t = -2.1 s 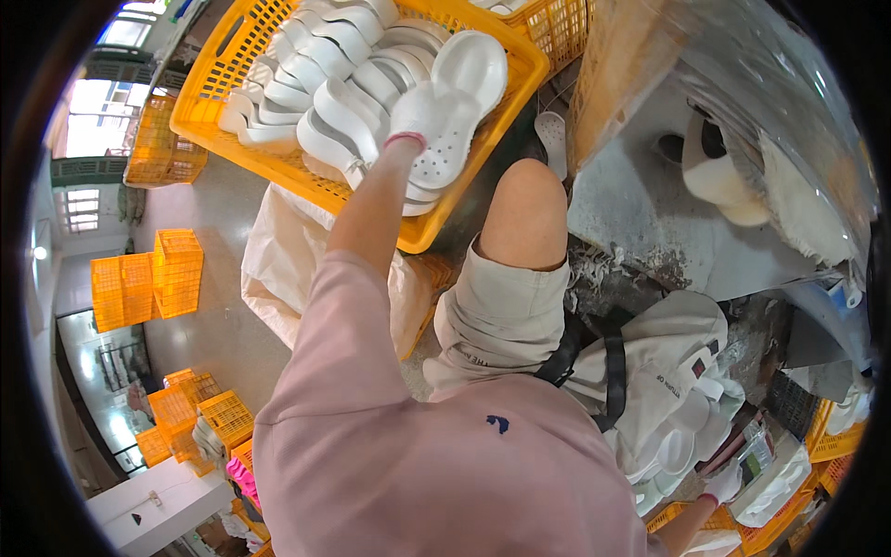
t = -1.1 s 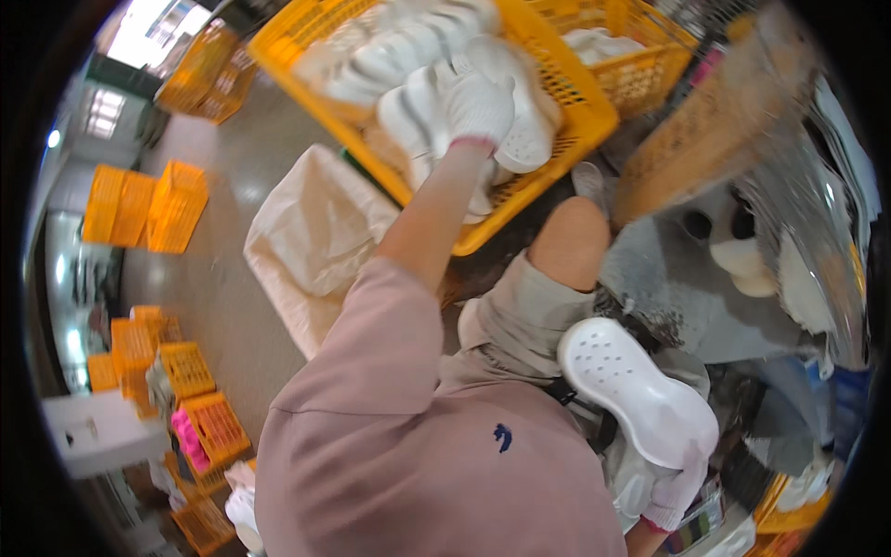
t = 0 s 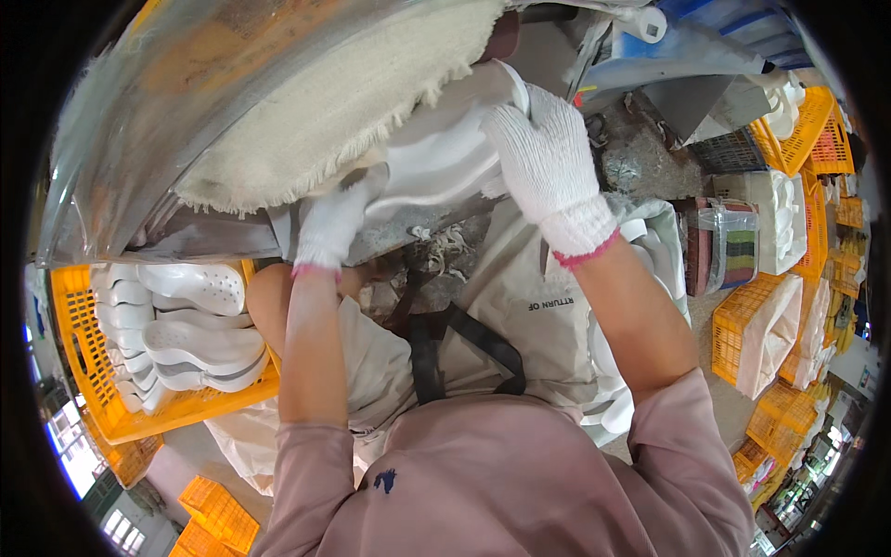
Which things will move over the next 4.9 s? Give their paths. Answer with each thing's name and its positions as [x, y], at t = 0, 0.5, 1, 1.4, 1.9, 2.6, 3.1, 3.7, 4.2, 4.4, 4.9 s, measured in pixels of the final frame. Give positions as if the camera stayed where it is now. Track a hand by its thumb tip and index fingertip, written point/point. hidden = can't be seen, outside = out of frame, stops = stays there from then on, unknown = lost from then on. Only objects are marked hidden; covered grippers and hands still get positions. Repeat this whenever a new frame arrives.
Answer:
white perforated shoe sole: [434, 150] [494, 217] [505, 107] [433, 141] [493, 165] [411, 174] [402, 184] [450, 256] [435, 237] [405, 201] [384, 164]
left hand: [388, 171]/[367, 165] [492, 179]/[498, 180] [484, 106]/[473, 88] [394, 163]/[361, 158] [469, 132]/[477, 125] [387, 133]/[401, 119] [405, 149]/[422, 136] [389, 140]/[424, 139] [381, 163]/[433, 152] [348, 129]/[389, 112] [365, 149]/[393, 126]
right hand: [485, 140]/[499, 129] [489, 161]/[491, 130] [508, 154]/[576, 94] [467, 94]/[492, 92] [523, 229]/[486, 182] [410, 202]/[412, 177] [387, 231]/[401, 213] [397, 270]/[416, 248] [429, 339]/[444, 290] [405, 281]/[415, 223] [377, 238]/[392, 195]

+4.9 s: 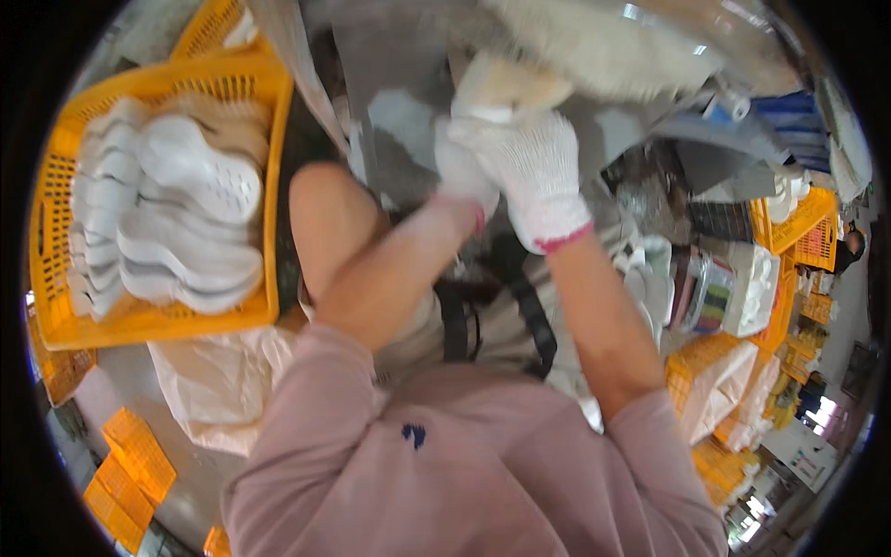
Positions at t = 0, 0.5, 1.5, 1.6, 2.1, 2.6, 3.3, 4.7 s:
white perforated shoe sole: [490, 114] [508, 162] hidden hidden hidden hidden hidden hidden
white perforated shoe sole: [199, 168] [199, 168] [199, 168] [199, 168] [197, 180] [602, 234] [590, 129] [592, 112]
left hand: [463, 95]/[497, 86] [472, 97]/[528, 114] [528, 215]/[535, 198] [470, 216]/[472, 194] [210, 169]/[211, 171] [522, 239]/[516, 193] [538, 91]/[536, 83] [559, 111]/[543, 88]
right hand: [475, 175]/[500, 142] [525, 249]/[537, 210] [614, 385]/[613, 383] [614, 386]/[617, 389] [663, 294]/[664, 284] [660, 291]/[654, 257] [624, 166]/[648, 133] [613, 140]/[654, 113]

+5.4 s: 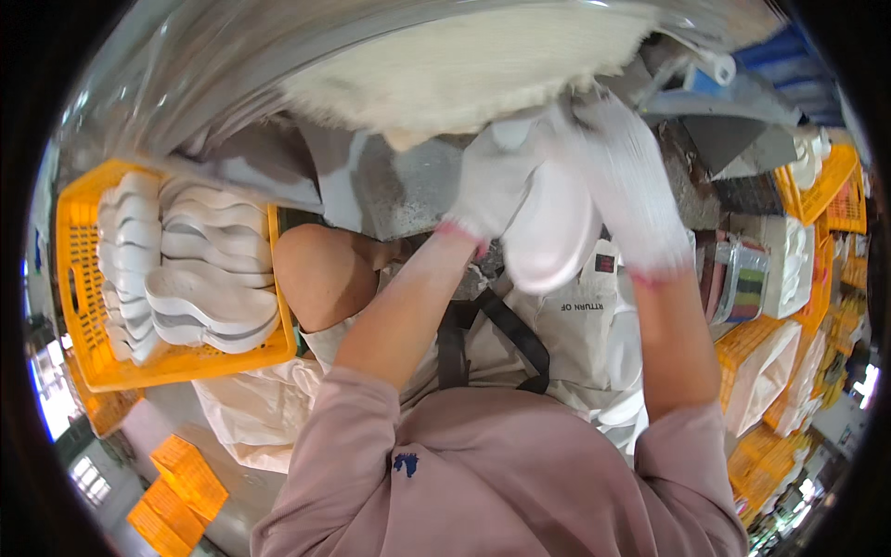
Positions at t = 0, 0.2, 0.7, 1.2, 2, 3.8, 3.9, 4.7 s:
white perforated shoe sole: [546, 209] [562, 155] [473, 157] [463, 156] [467, 151] [492, 241] [494, 231] [525, 250]
left hand: [542, 133]/[540, 122] [539, 119]/[550, 123] [448, 104]/[473, 100] [451, 118]/[467, 114] [466, 140]/[476, 132] [486, 149]/[482, 121] [489, 147]/[480, 119] [418, 141]/[472, 129]
right hand: [549, 136]/[564, 111] [581, 227]/[566, 182] [478, 191]/[478, 156] [467, 201]/[476, 189] [437, 189]/[460, 176] [446, 201]/[449, 177] [445, 184]/[442, 172] [567, 306]/[543, 287]

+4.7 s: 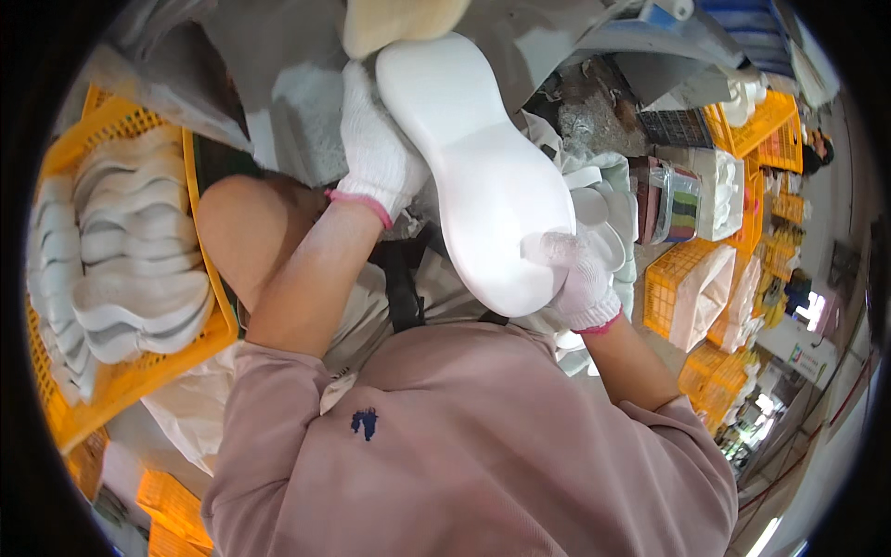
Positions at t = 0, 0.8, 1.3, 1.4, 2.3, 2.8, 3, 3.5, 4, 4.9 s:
white perforated shoe sole: [139, 298] [139, 298] [158, 313] [146, 278] [362, 369] [527, 168] [576, 140] [451, 47] [441, 123] [435, 77]
white perforated shoe sole: hidden hidden hidden hidden [130, 292] [168, 241] stops
left hand: [351, 67]/[409, 53] [473, 203]/[487, 183] [93, 271]/[88, 280] [101, 255]/[93, 236] [118, 236]/[112, 226] [499, 102]/[501, 109] [520, 82]/[503, 66] [338, 62]/[370, 48] [455, 101]/[449, 112] [400, 80]/[379, 84]
right hand: [531, 219]/[498, 205] [588, 307]/[576, 297] [629, 231]/[627, 231] [593, 202]/[592, 181] [472, 299]/[416, 185] [573, 236]/[573, 196] [607, 234]/[646, 191] [512, 50]/[509, 39] [468, 40]/[482, 25] [490, 13]/[503, 11]

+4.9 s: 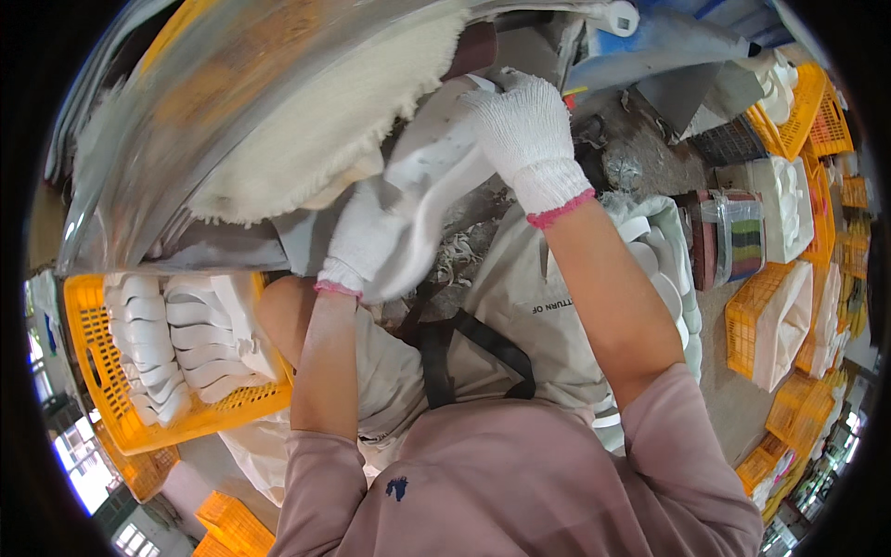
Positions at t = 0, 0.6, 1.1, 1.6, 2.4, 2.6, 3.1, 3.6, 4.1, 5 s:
white perforated shoe sole: [429, 181] [437, 242] [400, 177] [483, 264] [406, 192] [394, 200] [412, 180] [428, 248] hidden hidden
white perforated shoe sole: [244, 327] [244, 327] [244, 327] [244, 327] [244, 327] [244, 327] [244, 327] [244, 327] [244, 327] [435, 288]
left hand: [408, 183]/[398, 184] [382, 168]/[451, 157] [397, 152]/[403, 140] [395, 158]/[431, 145] [370, 146]/[403, 133] [374, 167]/[408, 142] [371, 132]/[409, 120] [392, 185]/[377, 172] [489, 258]/[496, 234] [387, 324]/[410, 284]
right hand: [459, 104]/[480, 92] [480, 315]/[441, 280] [402, 216]/[401, 195] [397, 243]/[411, 219] [389, 253]/[405, 209] [380, 232]/[405, 192] [401, 254]/[407, 222] [465, 309]/[484, 250] [657, 369]/[659, 367] [544, 327]/[541, 289]

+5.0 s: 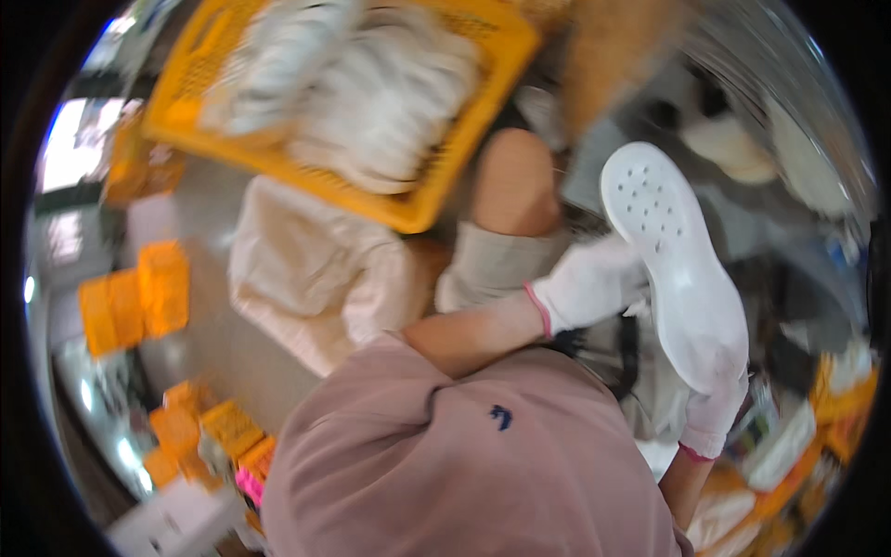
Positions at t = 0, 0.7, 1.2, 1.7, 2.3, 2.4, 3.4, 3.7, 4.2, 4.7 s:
white perforated shoe sole: [678, 265] [719, 201] [650, 229] [742, 261] [687, 168] [648, 187] [674, 206] [680, 181] [671, 270] [663, 231]
left hand: [642, 255]/[661, 244] [723, 159]/[719, 156] [691, 227]/[679, 206] [759, 221]/[754, 233] [700, 161]/[670, 139] [679, 180]/[652, 167] [690, 151]/[699, 156] [690, 159]/[700, 168] [690, 156]/[701, 173] [679, 157]/[702, 163]
right hand: [694, 352]/[703, 328] [773, 245]/[779, 233] [754, 205]/[750, 185] [767, 308]/[798, 298] [767, 203]/[776, 205] [757, 187]/[765, 192] [687, 220]/[695, 202] [695, 186]/[700, 182] [658, 263]/[672, 235] [650, 282]/[686, 260]

